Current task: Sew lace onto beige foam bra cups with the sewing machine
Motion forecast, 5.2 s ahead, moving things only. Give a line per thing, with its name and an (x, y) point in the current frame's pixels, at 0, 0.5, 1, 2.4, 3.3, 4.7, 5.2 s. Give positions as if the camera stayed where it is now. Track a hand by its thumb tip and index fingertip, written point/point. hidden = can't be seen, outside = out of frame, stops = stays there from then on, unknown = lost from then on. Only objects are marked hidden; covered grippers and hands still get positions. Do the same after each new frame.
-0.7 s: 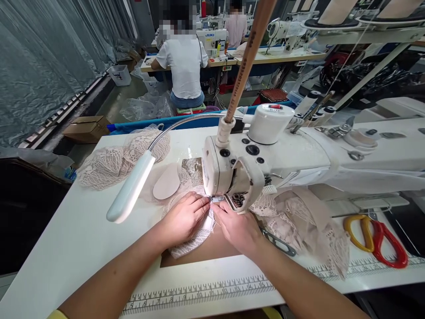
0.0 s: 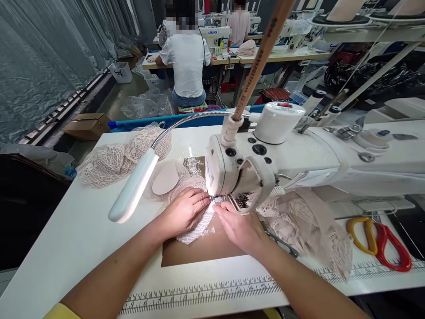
beige foam bra cup with lace: (192, 211) (191, 206) (189, 203) stops
left hand: (206, 210)/(215, 203) (205, 218)/(211, 207) (206, 219)/(215, 211) (203, 224)/(201, 217) (204, 226)/(212, 207) (203, 232)/(211, 223) (204, 232)/(212, 221)
right hand: (224, 213)/(213, 206) (225, 214)/(212, 205) (226, 217)/(211, 208) (228, 219)/(211, 212) (231, 216)/(212, 205) (232, 225)/(214, 223) (230, 227)/(213, 225)

